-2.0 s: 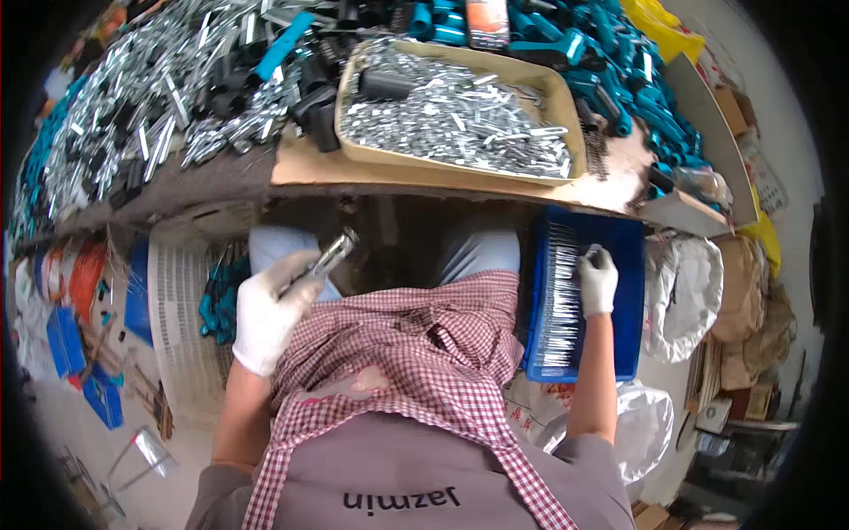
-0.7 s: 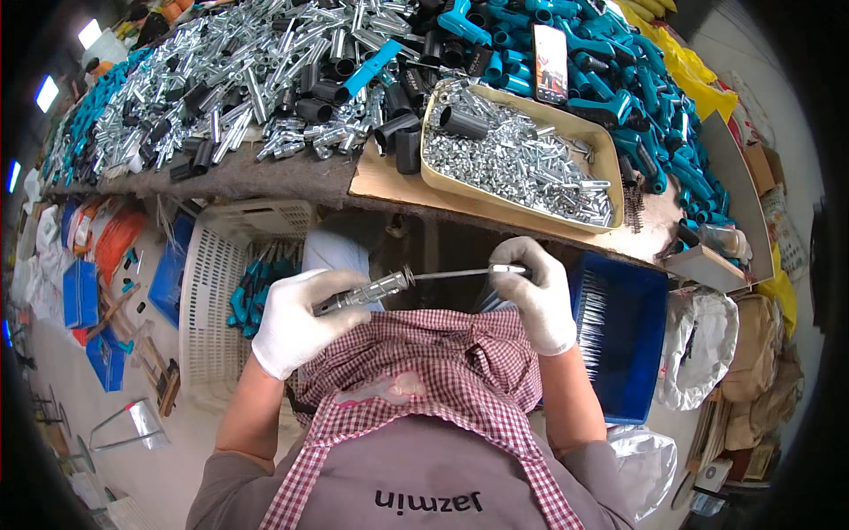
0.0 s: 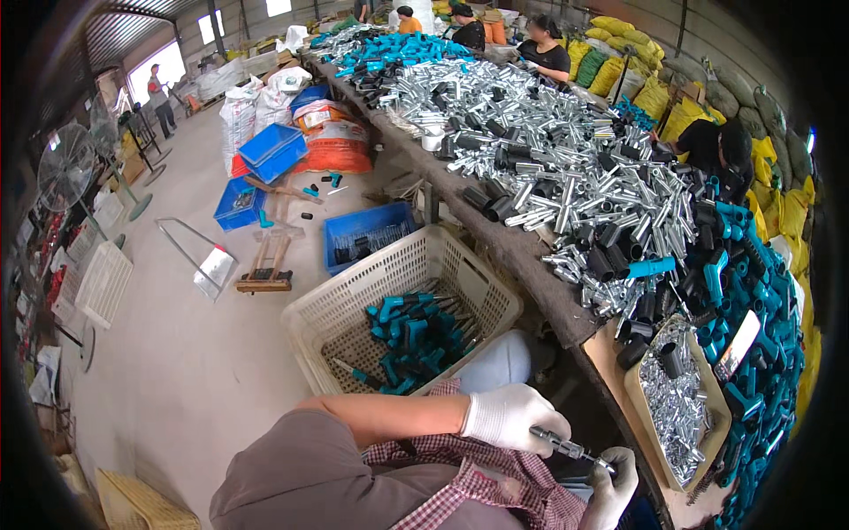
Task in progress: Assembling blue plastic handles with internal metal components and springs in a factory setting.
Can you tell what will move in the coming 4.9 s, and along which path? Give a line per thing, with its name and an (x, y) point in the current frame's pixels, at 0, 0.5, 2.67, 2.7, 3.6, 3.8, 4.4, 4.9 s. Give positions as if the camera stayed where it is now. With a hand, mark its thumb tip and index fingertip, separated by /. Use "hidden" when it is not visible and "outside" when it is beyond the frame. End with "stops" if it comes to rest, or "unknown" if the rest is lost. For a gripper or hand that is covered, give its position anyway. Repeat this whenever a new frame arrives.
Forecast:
slotted metal tube body: (557, 444) (563, 448) (567, 442) (567, 441) (549, 454) (537, 462) (520, 475) hidden
teal plastic barrel housing: (651, 268) (651, 268) (651, 268) (651, 268) (590, 473) (565, 479) (553, 495) (578, 478)
left hand: (544, 452)/(563, 437) (546, 457)/(565, 443) (557, 451)/(571, 437) (556, 449)/(570, 435) (540, 463)/(556, 449) (539, 482)/(559, 462) (520, 503)/(552, 482) (548, 490)/(578, 464)
right hand: (598, 465)/(602, 460) (600, 473)/(604, 467) (668, 280)/(663, 265) (665, 282)/(661, 266) (599, 484)/(602, 464) (570, 497)/(576, 475) (552, 504)/(558, 480) (670, 412)/(672, 411)

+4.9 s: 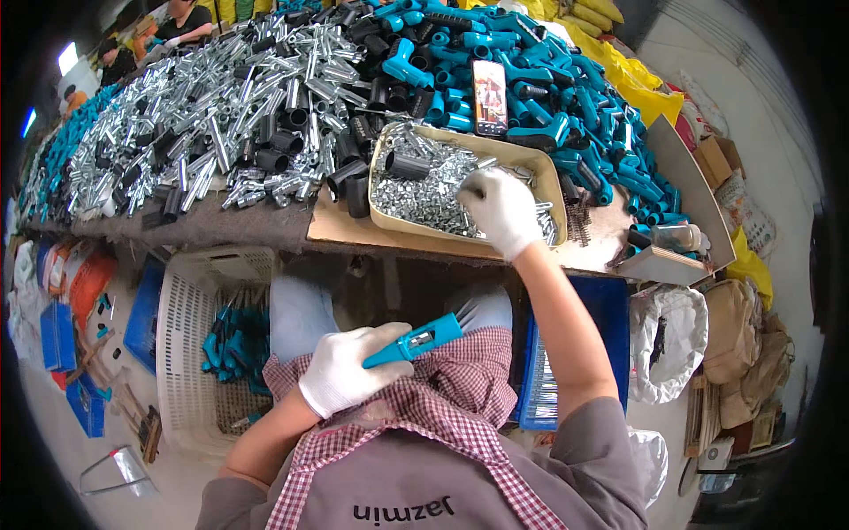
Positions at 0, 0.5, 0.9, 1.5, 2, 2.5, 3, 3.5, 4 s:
teal plastic barrel housing: (415, 342) (368, 335) (357, 344) (355, 359) (373, 374) (406, 344) (400, 334) (394, 331) (370, 343)
small metal lever insert: hidden (447, 232) (371, 330) hidden hidden (410, 344) (403, 334) (398, 329) hidden
left hand: (410, 372)/(406, 329) (363, 361)/(357, 327) (360, 363)/(353, 332) (368, 372)/(360, 345) (378, 390)/(379, 357) (386, 370)/(390, 330) (383, 361)/(387, 321) (381, 357)/(382, 319) (372, 359)/(375, 295)
right hand: (455, 204)/(459, 200) (451, 222)/(451, 223) (377, 325)/(379, 319) (370, 355)/(378, 341) (388, 382)/(390, 353) (440, 209)/(449, 205) (430, 205)/(440, 199) (438, 194)/(443, 190) (382, 330)/(383, 322)

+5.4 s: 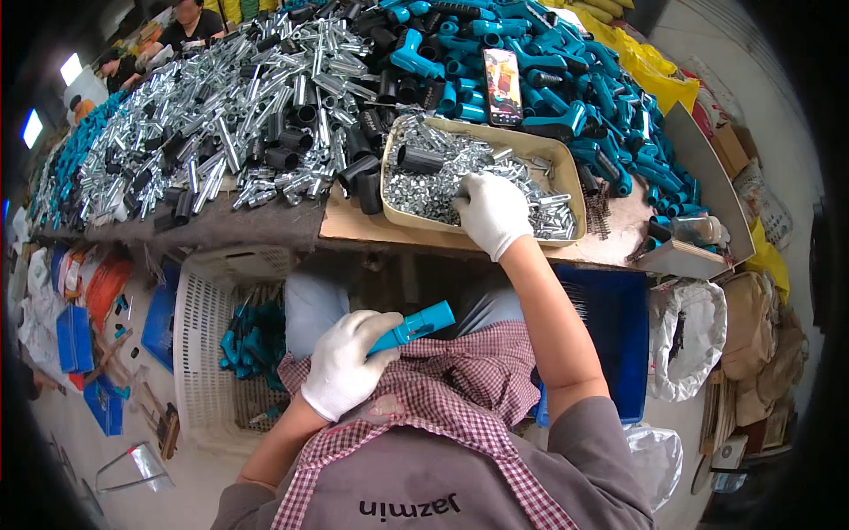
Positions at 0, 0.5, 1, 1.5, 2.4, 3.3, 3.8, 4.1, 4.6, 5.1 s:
teal plastic barrel housing: (413, 327) (387, 291) (394, 295) (349, 288) (399, 334) (406, 331) (404, 321) (391, 343) (392, 329) (390, 322)
black plastic grip sleeve: (370, 193) (370, 193) (370, 193) (370, 193) (436, 288) (412, 328) (409, 317) (419, 332) (405, 323) (403, 314)
teal pistol-grip handle: (560, 125) (560, 125) (560, 125) (560, 125) (560, 125) (560, 125) (560, 125) (560, 125) (554, 127) (521, 224)
left hand: (391, 355)/(391, 318) (375, 334)/(377, 293) (380, 339)/(379, 299) (339, 312)/(353, 290) (380, 355)/(390, 335) (421, 349)/(406, 317) (419, 340)/(401, 307) (424, 360)/(408, 307) (418, 354)/(403, 302) (415, 347)/(398, 297)
right hand: (458, 200)/(467, 197) (425, 297)/(420, 284) (399, 318)/(405, 303) (368, 269)/(371, 244) (462, 288)/(458, 262) (528, 232)/(523, 220) (511, 251)/(508, 236) (446, 308)/(442, 300) (565, 128)/(558, 113) (558, 205)/(520, 200)

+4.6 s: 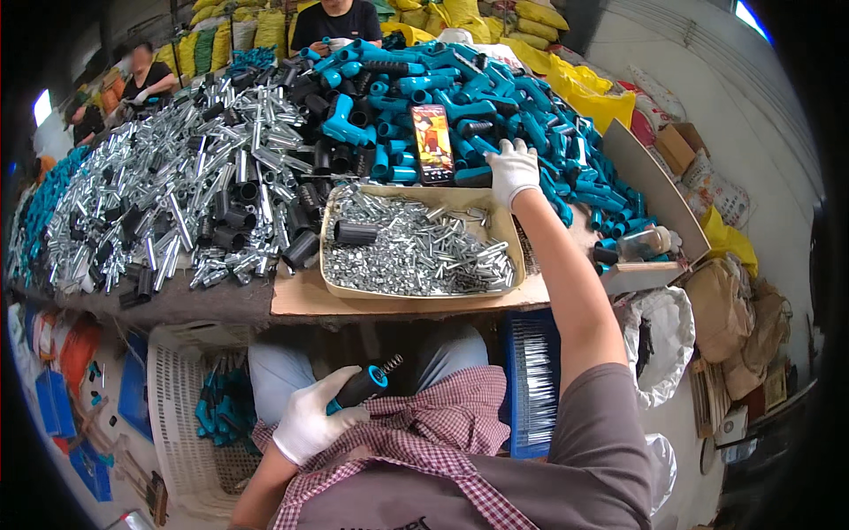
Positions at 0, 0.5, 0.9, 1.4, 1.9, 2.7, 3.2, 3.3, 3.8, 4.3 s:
teal plastic barrel housing: (348, 395) (345, 388) (337, 412) (330, 433) (323, 426) (311, 421) hidden hidden hidden hidden
black plastic grip sleeve: (358, 388) (355, 380) (351, 403) (344, 429) (341, 423) (330, 417) (326, 400) (315, 389) (337, 428) (293, 403)
teal pistol-grip handle: (486, 172) (452, 284) (412, 333) (407, 415) (400, 410) (390, 409) (401, 413) (395, 390) (393, 400) (327, 366)
dark coil spring: (391, 364) (387, 353) (379, 387) hidden hidden hidden hidden hidden hidden hidden
left hand: (375, 415)/(355, 368) (371, 409)/(350, 364) (359, 429)/(342, 385) (345, 451)/(341, 407) (340, 447)/(340, 409) (321, 429)/(316, 405) (299, 404)/(304, 391) (302, 399)/(300, 385) (330, 436)/(322, 415) (318, 421)/(307, 403)
right hand: (496, 172)/(489, 158) (486, 261)/(449, 260) (453, 305)/(397, 326) (397, 430)/(379, 397) (392, 432)/(367, 402) (382, 430)/(356, 398) (368, 376)/(350, 387) (386, 351)/(358, 345) (387, 381)/(369, 352) (382, 386)/(359, 369)

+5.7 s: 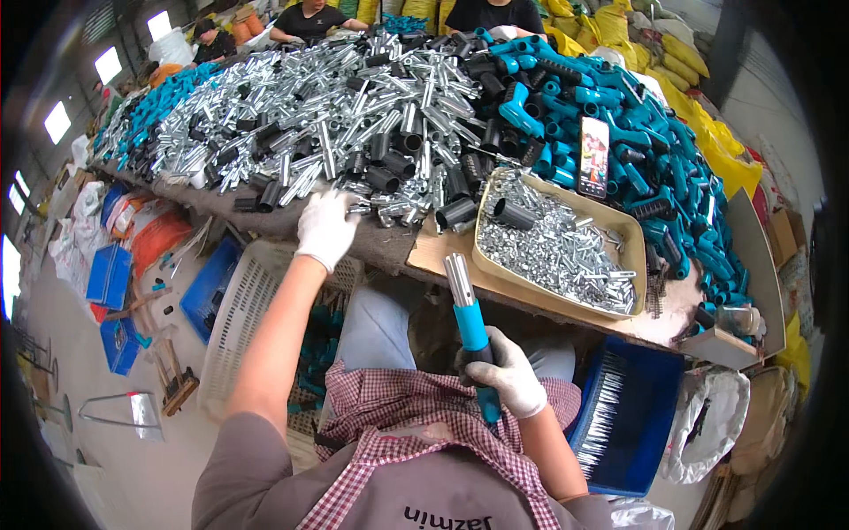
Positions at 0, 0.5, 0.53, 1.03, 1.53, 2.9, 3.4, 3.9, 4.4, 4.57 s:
slotted metal tube body: (459, 278) (455, 324) (455, 326) (449, 335) (470, 344) (454, 370) (454, 376) (467, 364) (531, 339) (489, 346)
teal plastic barrel housing: (470, 326) (472, 355) (471, 356) (468, 364) (482, 368) (482, 386) (482, 390) (492, 379) (486, 350) (462, 368)
black plastic grip sleeve: (479, 362) hidden hidden hidden hidden hidden hidden hidden (447, 352) (435, 387)
teal pistol-grip handle: (488, 401) hidden hidden hidden hidden (546, 388) (558, 392) (561, 381) (411, 343) (391, 405)
metal nozzle tip: (356, 208) (400, 263) (409, 274) (418, 302) (444, 309) (411, 353) (422, 357) (434, 345) (571, 332) (511, 325)
left hand: (361, 218)/(359, 198) (405, 271)/(401, 254) (414, 283)/(409, 267) (433, 320)/(423, 295) (464, 333)/(447, 303) (422, 374)/(424, 346) (422, 376)/(426, 354) (436, 368)/(437, 344) (423, 394)/(440, 340) (404, 391)/(421, 343)
right hand: (469, 361)/(463, 337) (458, 371)/(464, 329) (458, 372)/(464, 330) (453, 370)/(467, 331) (459, 369)/(469, 336) (457, 394)/(459, 368) (453, 397)/(461, 369) (463, 387)/(470, 359) (528, 340)/(516, 324) (511, 322)/(505, 319)

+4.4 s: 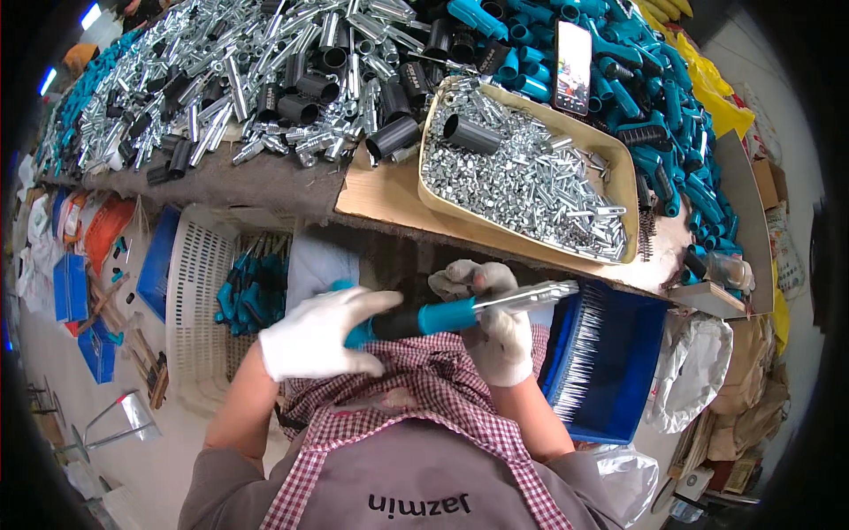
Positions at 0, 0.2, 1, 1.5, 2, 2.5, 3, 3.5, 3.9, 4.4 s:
slotted metal tube body: (501, 301) (451, 297) hidden hidden hidden hidden hidden hidden hidden hidden
teal plastic barrel housing: (444, 317) (421, 325) (416, 314) (431, 300) hidden hidden hidden (322, 245) hidden hidden
black plastic grip sleeve: (395, 323) (393, 352) (400, 327) (419, 312) hidden hidden hidden (296, 252) hidden hidden
teal pistol-grip handle: (349, 318) (346, 381) hidden hidden hidden hidden hidden (244, 278) (249, 293) hidden
metal nozzle tip: (552, 291) (475, 269) hidden hidden hidden hidden hidden hidden hidden hidden
left hand: (376, 373)/(388, 302) (354, 370)/(368, 304) (407, 333)/(401, 303) (425, 320)/(414, 294) (419, 308)/(413, 301) (414, 315)/(404, 307) (421, 311)/(417, 300) (255, 308)/(234, 280) (262, 305)/(244, 292) (283, 309)/(283, 305)
right hand: (498, 310)/(480, 283) (475, 266)/(467, 261) (417, 258)/(410, 256) (426, 291)/(423, 282) (417, 269)/(422, 258) (408, 270)/(412, 258) (422, 266)/(424, 248) (510, 291)/(494, 282) (458, 300)/(450, 292) (432, 303)/(421, 299)

